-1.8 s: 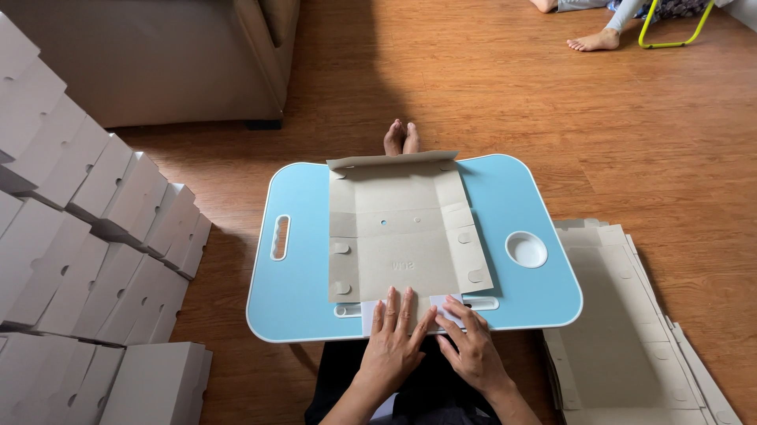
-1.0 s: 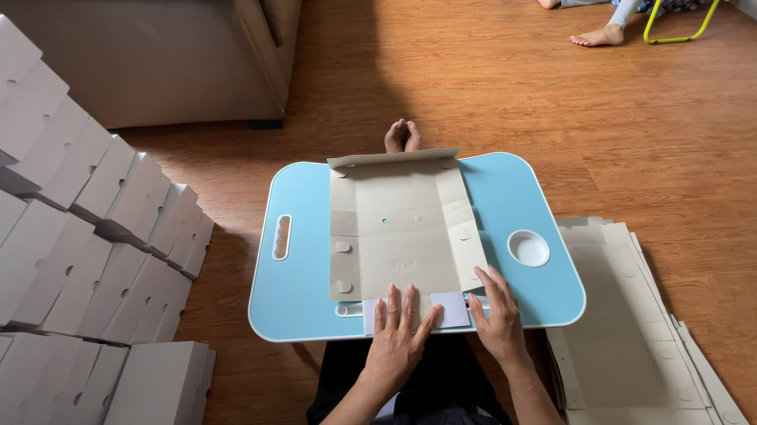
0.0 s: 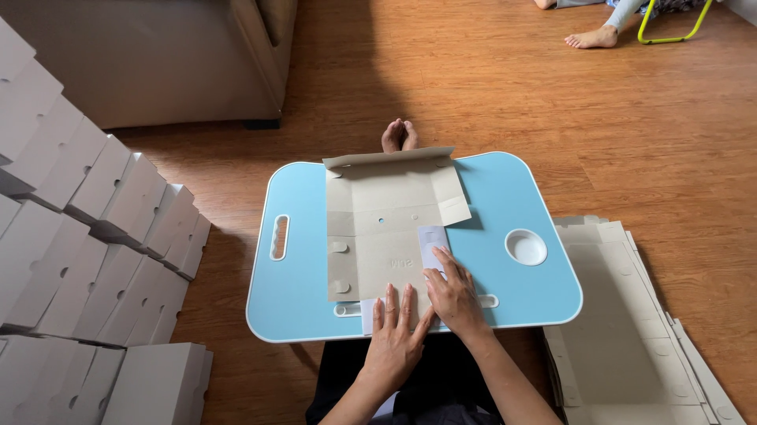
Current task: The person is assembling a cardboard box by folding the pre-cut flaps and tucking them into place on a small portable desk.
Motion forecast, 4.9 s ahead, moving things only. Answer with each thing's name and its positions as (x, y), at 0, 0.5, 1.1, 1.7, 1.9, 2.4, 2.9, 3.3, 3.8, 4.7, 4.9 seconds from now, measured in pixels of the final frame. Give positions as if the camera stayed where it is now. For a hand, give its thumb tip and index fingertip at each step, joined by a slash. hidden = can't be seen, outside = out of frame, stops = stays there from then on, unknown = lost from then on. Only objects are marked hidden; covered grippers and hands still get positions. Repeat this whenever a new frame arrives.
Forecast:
left hand: (417, 341)/(432, 301) (339, 293)/(335, 270) (336, 291)/(320, 260) (347, 287)/(334, 254) (346, 286)/(331, 257) (387, 298)/(384, 282) (381, 293)/(392, 271) (394, 285)/(399, 259) (406, 270)/(393, 246) (425, 288)/(422, 261) (434, 301)/(433, 267)

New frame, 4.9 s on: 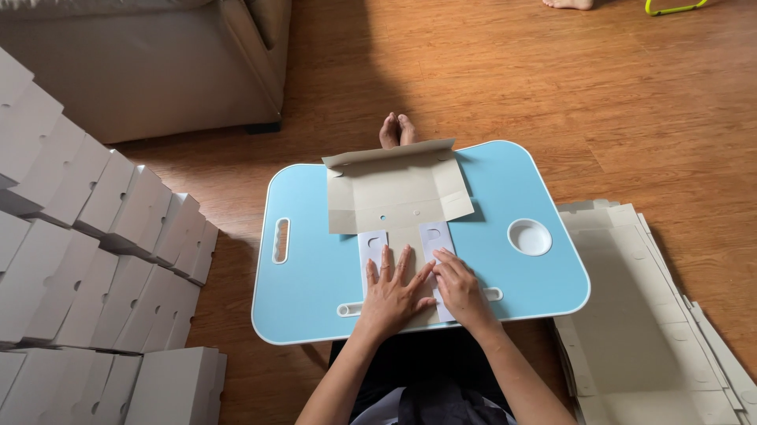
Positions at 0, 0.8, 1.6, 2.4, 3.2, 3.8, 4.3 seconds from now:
left hand: (435, 298)/(433, 264) (436, 299)/(437, 269) (342, 249)/(325, 225) (363, 211)/(368, 207) (369, 214)/(369, 207) (365, 214)/(369, 208) (366, 218)/(363, 209)
right hand: (440, 276)/(435, 275) (443, 217)/(439, 194) (420, 217)/(411, 211) (421, 213)/(412, 213) (425, 215)/(416, 210) (427, 206)/(422, 212) (422, 204)/(417, 201)

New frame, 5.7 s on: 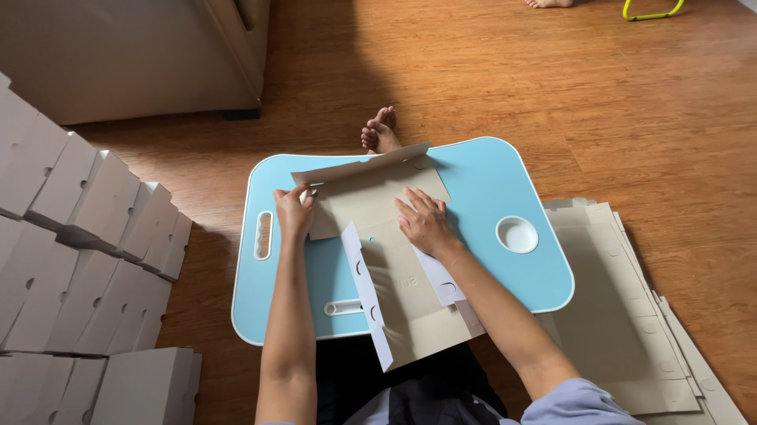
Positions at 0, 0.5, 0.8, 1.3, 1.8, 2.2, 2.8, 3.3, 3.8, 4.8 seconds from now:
left hand: (310, 199)/(309, 186) (314, 205)/(311, 175) (321, 208)/(322, 186) (318, 200)/(312, 176) (330, 186)/(315, 160) (326, 188)/(314, 166) (346, 208)/(354, 190) (350, 209)/(354, 197) (352, 215)/(356, 197) (352, 215)/(358, 194)
right hand: (398, 216)/(392, 200) (398, 217)/(392, 203) (399, 218)/(393, 203) (399, 218)/(393, 203) (399, 218)/(393, 203) (399, 219)/(393, 203) (399, 218)/(394, 203) (399, 217)/(394, 202) (411, 205)/(407, 196) (394, 201)/(394, 179)

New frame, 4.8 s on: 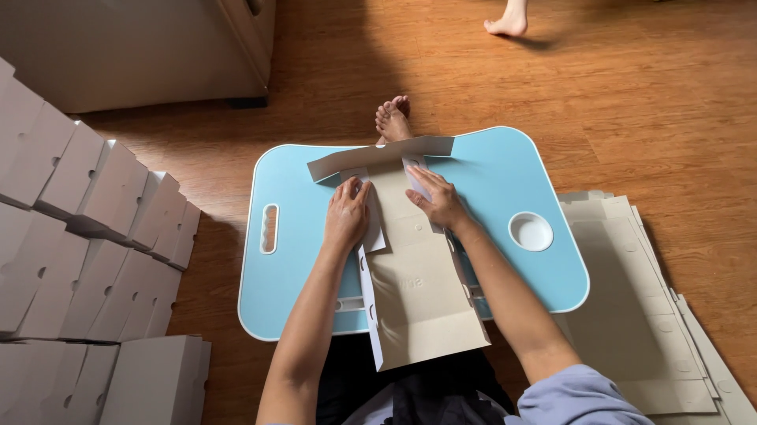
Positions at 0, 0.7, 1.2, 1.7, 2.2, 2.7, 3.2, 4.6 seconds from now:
left hand: (362, 206)/(369, 185) (348, 196)/(326, 173) (351, 194)/(340, 171) (345, 199)/(354, 155) (355, 186)/(354, 162) (359, 182)/(355, 161) (358, 181)/(355, 160) (365, 173)/(353, 152)
right hand: (406, 192)/(406, 170) (419, 189)/(422, 169) (414, 186)/(418, 154) (415, 182)/(411, 140) (391, 178)/(403, 149) (402, 162)/(404, 148) (394, 160)/(404, 141) (395, 158)/(407, 141)

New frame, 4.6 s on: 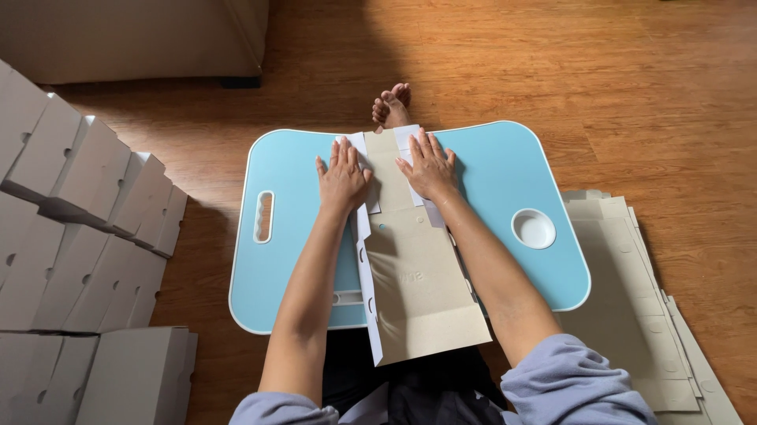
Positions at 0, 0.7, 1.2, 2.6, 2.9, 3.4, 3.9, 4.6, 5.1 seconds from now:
foldable cardboard box blank: (402, 236) (402, 237) (402, 239) (408, 229) (405, 227) (405, 230) (407, 225) (407, 221) (380, 224)
left hand: (366, 171)/(353, 148) (352, 229)/(336, 194) (399, 367)/(369, 306) (405, 353)/(389, 294) (412, 359)/(393, 296) (418, 353)/(413, 308) (413, 344)/(397, 305) (411, 340)/(397, 307) (413, 344)/(405, 300)
right hand: (398, 157)/(412, 138) (398, 158)/(412, 138) (399, 160)/(414, 137) (452, 330)/(462, 280) (442, 327)/(455, 281) (454, 336)/(479, 306) (465, 327)/(468, 311) (462, 322)/(459, 305) (459, 304)/(457, 286)

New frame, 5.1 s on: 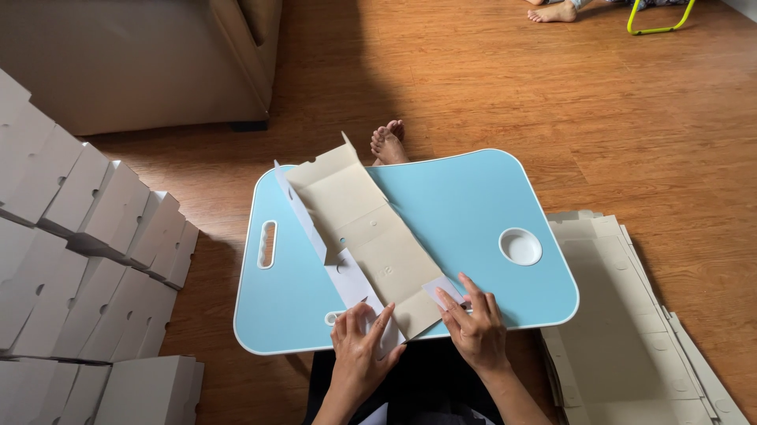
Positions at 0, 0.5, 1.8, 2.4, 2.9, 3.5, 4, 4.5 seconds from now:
foldable cardboard box blank: (368, 237) (365, 240) (388, 242) stops
left hand: (403, 348)/(394, 306) (396, 359)/(386, 305) (365, 326)/(355, 308) (352, 312)/(348, 301) (358, 312)/(361, 298) (461, 324)/(460, 308) (444, 313)/(446, 296) (447, 316)/(448, 296)
right hand: (444, 308)/(439, 290) (444, 309)/(439, 293) (451, 287)/(453, 279) (457, 281)/(451, 266) (457, 281)/(449, 266) (457, 284)/(445, 269) (459, 291)/(450, 272) (455, 298)/(447, 280)

